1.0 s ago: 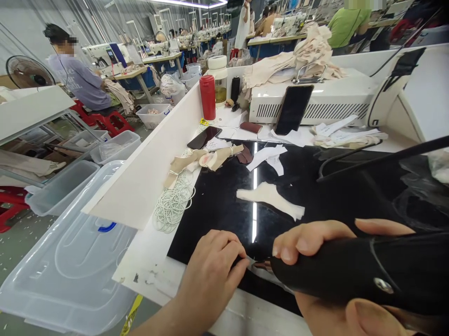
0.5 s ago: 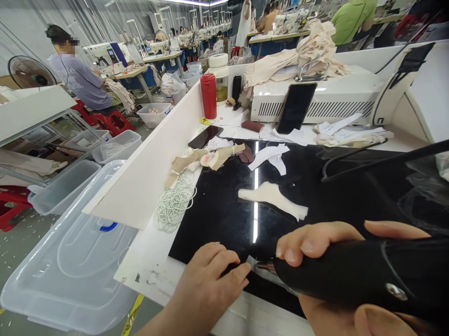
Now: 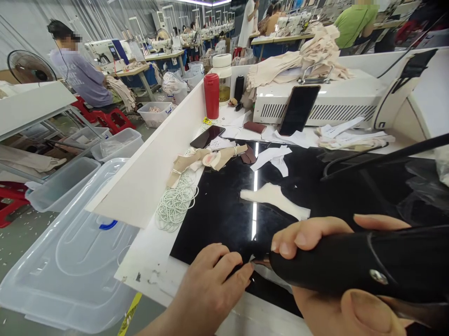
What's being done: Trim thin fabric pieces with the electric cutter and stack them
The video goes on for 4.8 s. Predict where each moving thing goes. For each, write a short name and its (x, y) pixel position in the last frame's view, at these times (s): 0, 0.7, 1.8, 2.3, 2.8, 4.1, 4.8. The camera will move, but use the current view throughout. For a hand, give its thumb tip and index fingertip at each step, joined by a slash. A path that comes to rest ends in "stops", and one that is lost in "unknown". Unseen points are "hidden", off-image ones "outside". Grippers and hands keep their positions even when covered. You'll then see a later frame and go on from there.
black electric cutter: (363, 264) (367, 264) (364, 279) hidden hidden outside outside
thin translucent fabric piece: (262, 269) (268, 271) (258, 266) (261, 271) (296, 284) (297, 257) (294, 257)
left hand: (244, 273)/(252, 265) (237, 270)/(252, 263) (240, 265)/(248, 262) (240, 270)/(253, 264) (271, 290)/(283, 269) (285, 295)/(301, 243) (288, 302)/(300, 241)
right hand: (357, 284)/(362, 224) (367, 277)/(381, 221) (369, 304)/(363, 238) unknown

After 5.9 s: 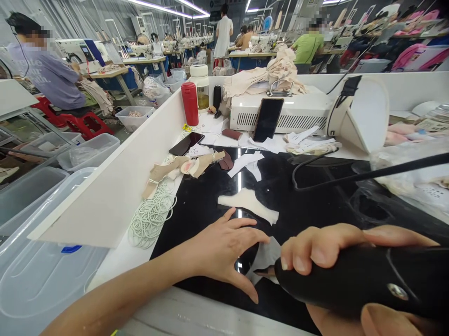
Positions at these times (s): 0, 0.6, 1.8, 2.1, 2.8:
black electric cutter: (372, 283) outside outside outside outside
thin translucent fabric piece: (265, 259) (266, 252) (257, 260) (257, 265) (257, 266)
left hand: (262, 306)/(273, 245) (241, 258)/(241, 265) (267, 323)/(272, 260) (264, 331)/(280, 263) (263, 324)/(282, 260)
right hand: (369, 297)/(376, 236) (444, 261)/outside (415, 256)/(443, 229) (386, 276)/(405, 226) (364, 258)/(396, 236)

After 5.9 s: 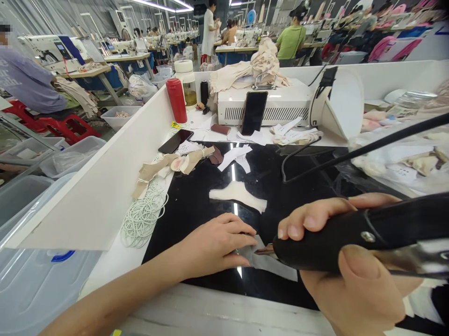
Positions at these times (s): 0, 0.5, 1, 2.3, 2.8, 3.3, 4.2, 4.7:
black electric cutter: (365, 240) (363, 263) (368, 262) (375, 258) (366, 274) (363, 277) (435, 276) (433, 278)
thin translucent fabric piece: (262, 257) (256, 254) (258, 255) (262, 248) (261, 246) (259, 246) (271, 254) (271, 254)
left hand: (252, 268)/(260, 247) (253, 268)/(260, 247) (254, 267)/(260, 247) (247, 281)/(263, 257) (244, 282)/(263, 256) (245, 286)/(261, 259) (269, 290)/(279, 266) (268, 288)/(279, 264)
right hand: (344, 240)/(353, 208) (350, 273)/(362, 225) (341, 258)/(363, 227) (350, 264)/(356, 230) (342, 284)/(353, 231) (323, 282)/(343, 237) (414, 271)/(421, 232) (402, 267)/(418, 236)

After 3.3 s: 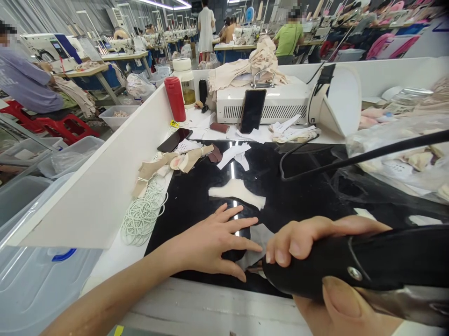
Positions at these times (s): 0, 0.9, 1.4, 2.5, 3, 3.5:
black electric cutter: (358, 269) (427, 266) (425, 268) outside outside outside
thin translucent fabric piece: (258, 243) (270, 250) (270, 250) (273, 253) (267, 251) (257, 253)
left hand: (245, 281)/(260, 254) (268, 285)/(278, 262) (267, 283)/(278, 260) (265, 280)/(277, 260) (257, 249)/(267, 239) (247, 237)/(250, 239)
right hand: (319, 273)/(338, 230) (406, 260)/(414, 223) (395, 257)/(410, 228) outside outside (321, 261)/(310, 237)

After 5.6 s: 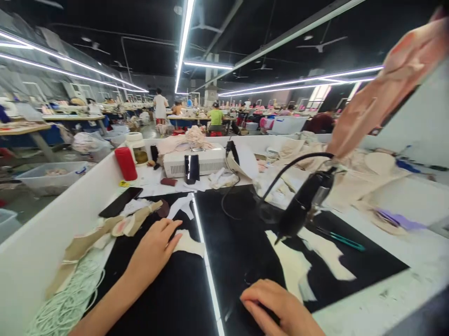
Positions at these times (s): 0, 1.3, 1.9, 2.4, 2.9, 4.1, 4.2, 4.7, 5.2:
thin translucent fabric piece: (293, 265) (293, 265) (293, 265) (297, 258) (348, 218) (262, 312) (257, 311) (222, 303) (222, 319)
left hand: (180, 234)/(183, 223) (286, 325)/(287, 280) (293, 321)/(289, 286) (292, 319)/(288, 287) (293, 323)/(286, 288) (260, 285)/(254, 288) (255, 285)/(249, 288) (218, 283)/(210, 286) (224, 286)/(213, 289)
right hand: (248, 299)/(243, 308) (304, 289)/(290, 286) (304, 290)/(290, 288) (310, 240)/(305, 243) (372, 216)/(356, 215) (279, 280)/(270, 287) (274, 281)/(266, 282) (248, 295)/(244, 284) (247, 291)/(236, 285)

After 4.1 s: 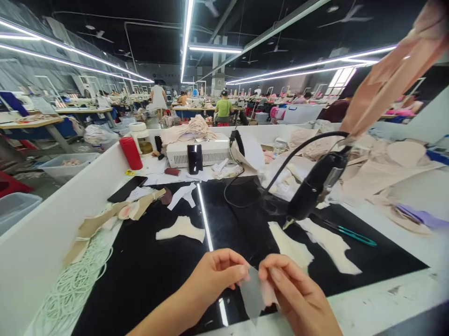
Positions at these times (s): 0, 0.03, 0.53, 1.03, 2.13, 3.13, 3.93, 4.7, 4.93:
thin translucent fabric piece: (254, 292) (250, 291) (217, 282) (215, 295) (207, 278) stops
thin translucent fabric piece: (331, 245) (331, 245) (331, 245) (331, 245) (331, 245) (331, 245) (330, 240) (335, 240) (359, 238)
left hand: (254, 269)/(249, 272) (249, 268)/(244, 271) (214, 265)/(207, 267) (218, 267)/(209, 270) (200, 279)/(207, 268) (192, 279)/(202, 266) stops
right hand: (273, 264)/(265, 270) (268, 265)/(261, 266) (242, 276)/(240, 267) (241, 273)/(231, 267) (285, 267)/(278, 265) unknown

